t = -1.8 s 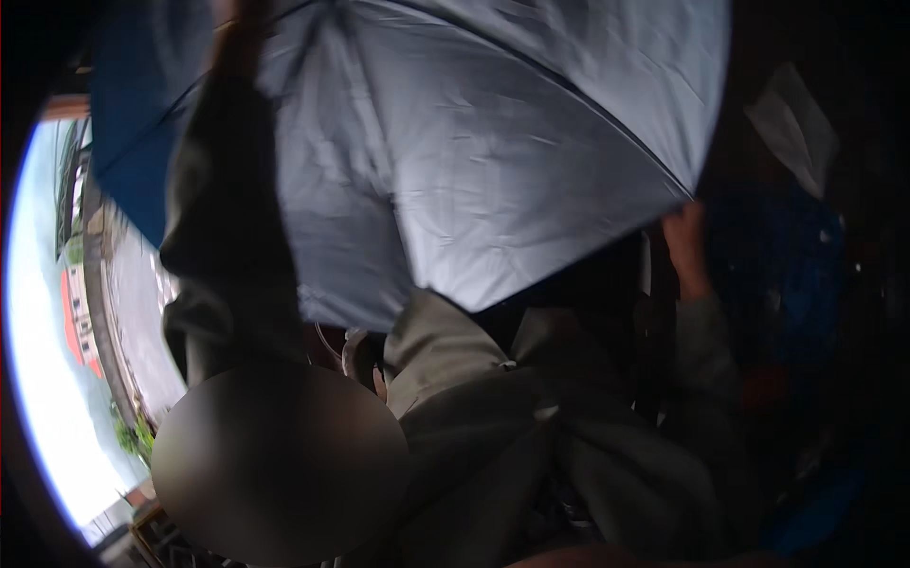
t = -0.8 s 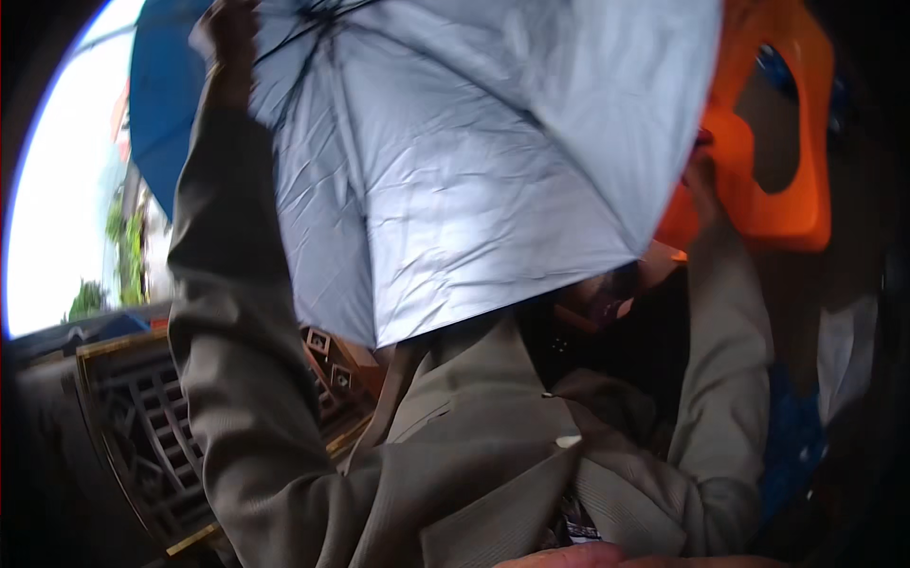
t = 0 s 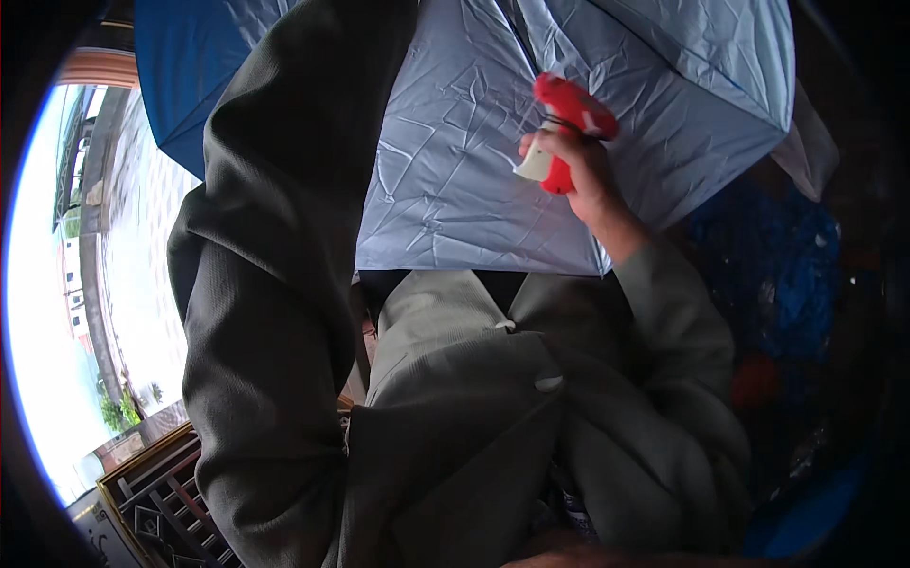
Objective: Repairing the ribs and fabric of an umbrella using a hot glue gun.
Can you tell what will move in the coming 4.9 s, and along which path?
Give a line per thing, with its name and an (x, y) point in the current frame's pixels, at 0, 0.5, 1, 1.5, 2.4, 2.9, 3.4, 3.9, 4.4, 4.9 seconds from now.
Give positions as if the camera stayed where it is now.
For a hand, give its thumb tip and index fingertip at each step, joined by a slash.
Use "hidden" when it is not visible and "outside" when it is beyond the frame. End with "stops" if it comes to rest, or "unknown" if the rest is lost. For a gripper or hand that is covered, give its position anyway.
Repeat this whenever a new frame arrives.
blue umbrella with silver lining: (469, 114) (465, 110) (464, 118) (471, 140) (472, 139) (480, 142) (482, 142) (475, 142) (476, 164) (494, 153)
red and white gun tool: (566, 128) (603, 81) (509, 85) (508, 81) (503, 83) (508, 84) (504, 80) (494, 75) (544, 132) (563, 145)
left hand: outside outside (448, 47)/(441, 49) (464, 75)/(462, 71) (463, 72)/(464, 75) (466, 75)/(469, 75) (467, 72)/(468, 73) (458, 70)/(457, 72) (464, 94)/(451, 99) (486, 123)/(473, 126)
right hand: (551, 139)/(548, 134) (589, 88)/(585, 83) (494, 86)/(487, 84) (485, 82)/(489, 80) (487, 78)/(482, 76) (492, 84)/(487, 80) (484, 81)/(483, 79) (471, 78)/(473, 78) (533, 122)/(518, 130) (549, 139)/(533, 136)

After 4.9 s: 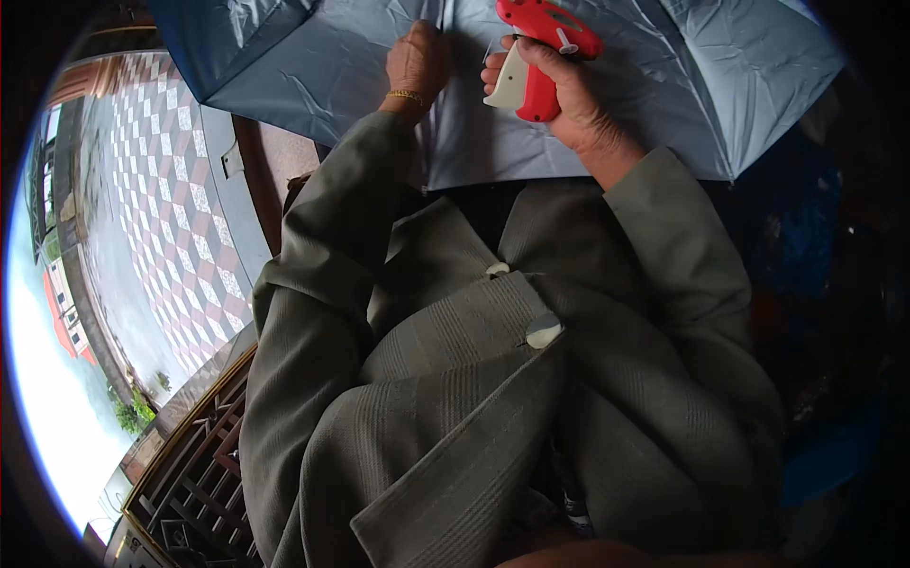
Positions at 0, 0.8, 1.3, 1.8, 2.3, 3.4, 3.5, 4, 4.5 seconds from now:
blue umbrella with silver lining: (462, 71) (481, 66) (480, 75) (482, 75) (472, 70) (416, 43) (421, 49) (475, 72) (447, 75)
red and white gun tool: (542, 54) (528, 103) (521, 102) (519, 99) (512, 87) (655, 32) (717, 17) (788, 46) (496, 97)
left hand: (449, 40)/(434, 45) (470, 70)/(476, 75) (468, 71)/(475, 72) (472, 71)/(477, 72) (461, 65)/(470, 68) (316, 55)/(287, 51) (329, 54)/(309, 49) (440, 81)/(435, 80) (434, 73)/(441, 80)
right hand: (525, 47)/(505, 47) (506, 95)/(499, 93) (498, 101)/(494, 96) (495, 99)/(489, 98) (481, 87)/(484, 92) (634, 19)/(613, 11) (697, 3)/outside (739, 11)/(753, 14) (470, 93)/(464, 95)

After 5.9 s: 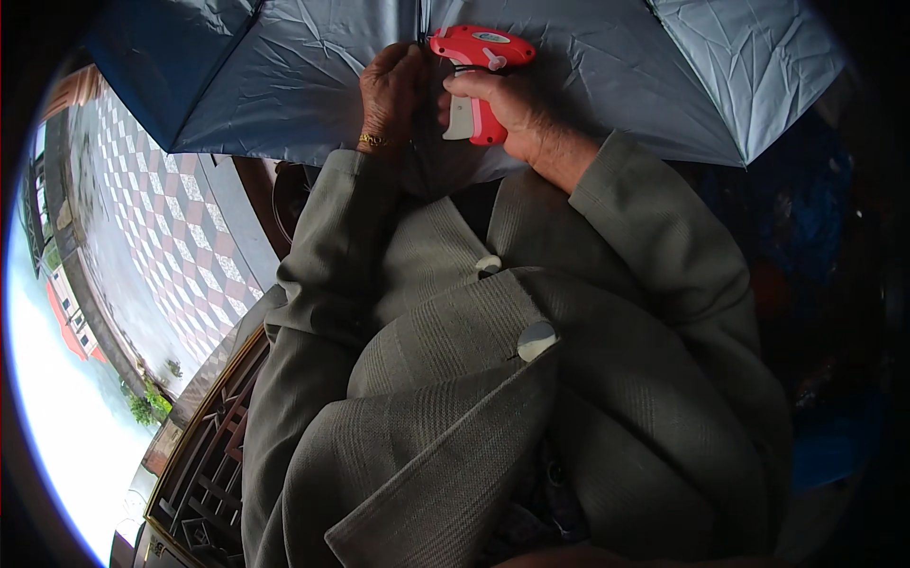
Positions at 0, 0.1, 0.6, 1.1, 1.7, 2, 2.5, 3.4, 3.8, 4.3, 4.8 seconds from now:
blue umbrella with silver lining: (429, 57) (431, 56) (444, 16) (440, 14) (437, 29) (441, 29) (442, 27) (451, 25) (453, 24) (445, 28) (445, 25)
red and white gun tool: (478, 77) (478, 77) (477, 65) outside outside outside outside outside outside outside outside
left hand: (417, 50)/(426, 49) (418, 50)/(427, 49) (423, 53)/(428, 51) outside outside outside outside outside outside outside outside
right hand: (449, 82)/(446, 83) (449, 83)/(446, 83) (444, 76)/(447, 80) outside outside outside outside outside outside outside outside

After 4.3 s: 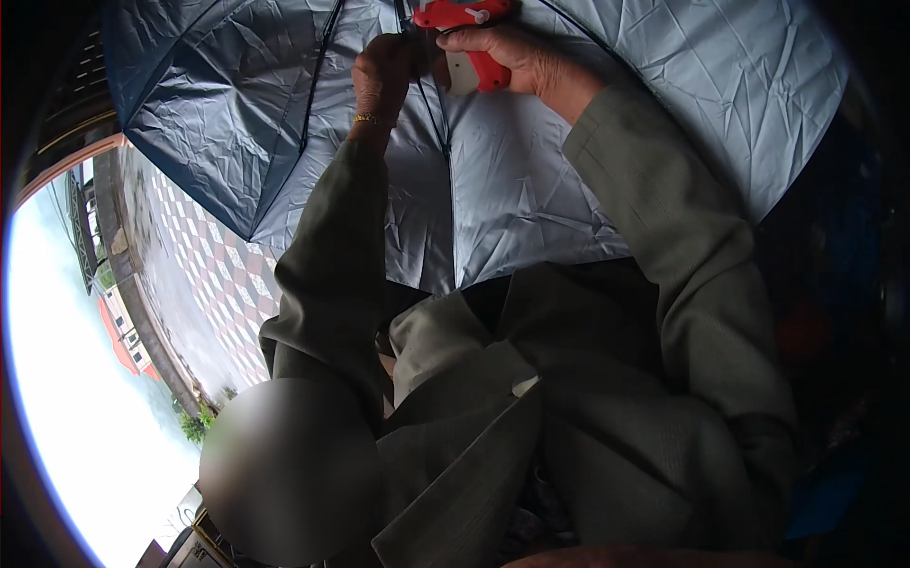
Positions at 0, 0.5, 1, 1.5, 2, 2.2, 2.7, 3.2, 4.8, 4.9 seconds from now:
blue umbrella with silver lining: (455, 128) (454, 127) (454, 126) (459, 127) (460, 122) (461, 121) (462, 125) (451, 133) (456, 160) (453, 165)
red and white gun tool: (468, 38) (468, 38) (470, 37) (463, 35) (466, 34) (464, 33) (462, 35) (461, 37) (597, 134) (513, 163)
left hand: (412, 44)/(413, 49) (410, 40)/(416, 46) (414, 39)/(418, 46) (410, 42)/(415, 47) (411, 41)/(414, 45) (409, 44)/(406, 43) (421, 40)/(421, 46) (419, 40)/(419, 40) (424, 159)/(423, 156) (428, 160)/(428, 158)
right hand: (442, 42)/(436, 34) (442, 40)/(435, 32) (444, 43)/(436, 34) (441, 47)/(436, 35) (440, 48)/(433, 32) (443, 45)/(431, 38) (438, 44)/(430, 38) (432, 45)/(430, 46) (571, 120)/(555, 92) (495, 161)/(483, 153)

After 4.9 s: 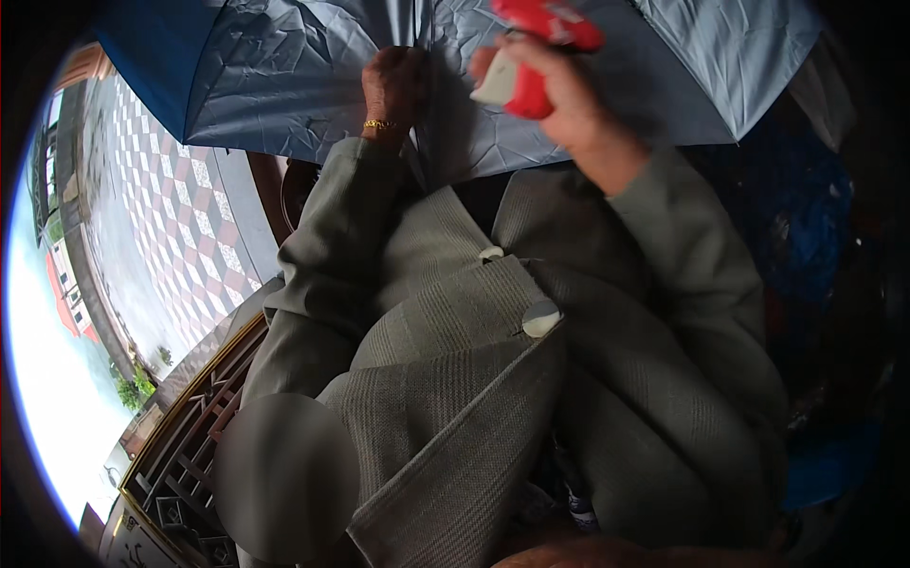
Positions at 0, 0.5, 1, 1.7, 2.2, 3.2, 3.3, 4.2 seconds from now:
blue umbrella with silver lining: (448, 71) (428, 67) (428, 69) (429, 68) (428, 73) (434, 74) (435, 69) (446, 29)
red and white gun tool: (532, 51) (471, 78) (471, 80) (471, 78) (471, 77) (468, 78) (469, 77) outside
left hand: (424, 62)/(424, 61) (411, 52)/(416, 59) (414, 50)/(421, 58) (416, 53)/(422, 57) (415, 55)/(421, 61) (423, 54)/(428, 62) (424, 55)/(429, 60) outside
right hand: (516, 42)/(500, 40) (444, 78)/(445, 76) (444, 82)/(445, 81) (444, 84)/(441, 85) (443, 84)/(442, 86) (440, 84)/(441, 84) (441, 81)/(441, 82) outside

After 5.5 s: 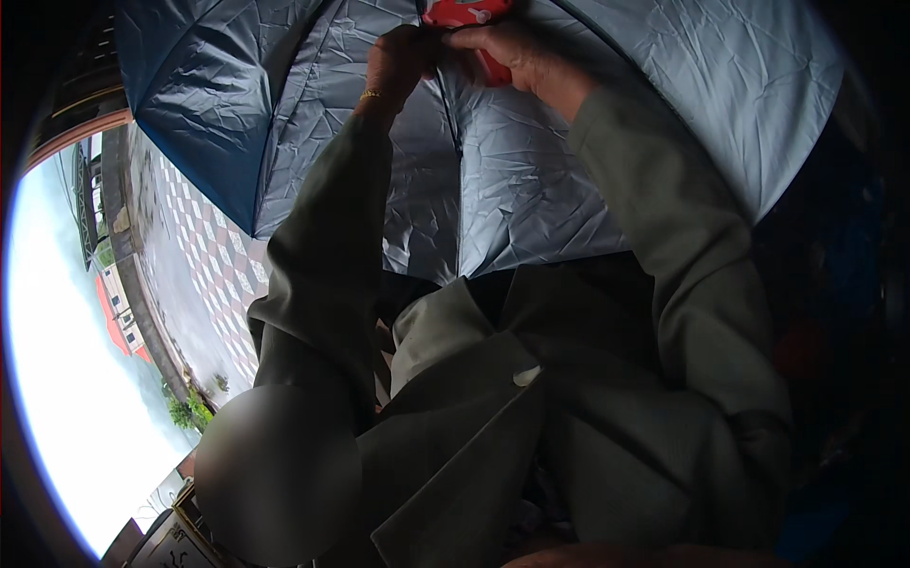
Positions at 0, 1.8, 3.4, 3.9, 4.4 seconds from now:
blue umbrella with silver lining: (469, 121) (469, 156) (457, 157) (468, 103) (462, 103)
red and white gun tool: (473, 28) (640, 118) (491, 169) (493, 157) (510, 57)
left hand: (436, 37)/(433, 48) (457, 145)/(454, 141) (447, 143)/(453, 143) (448, 141)/(453, 139) (428, 45)/(426, 46)
right hand: (447, 39)/(447, 34) (653, 99)/(641, 73) (464, 176)/(467, 170) (464, 165)/(471, 171) (479, 53)/(484, 47)

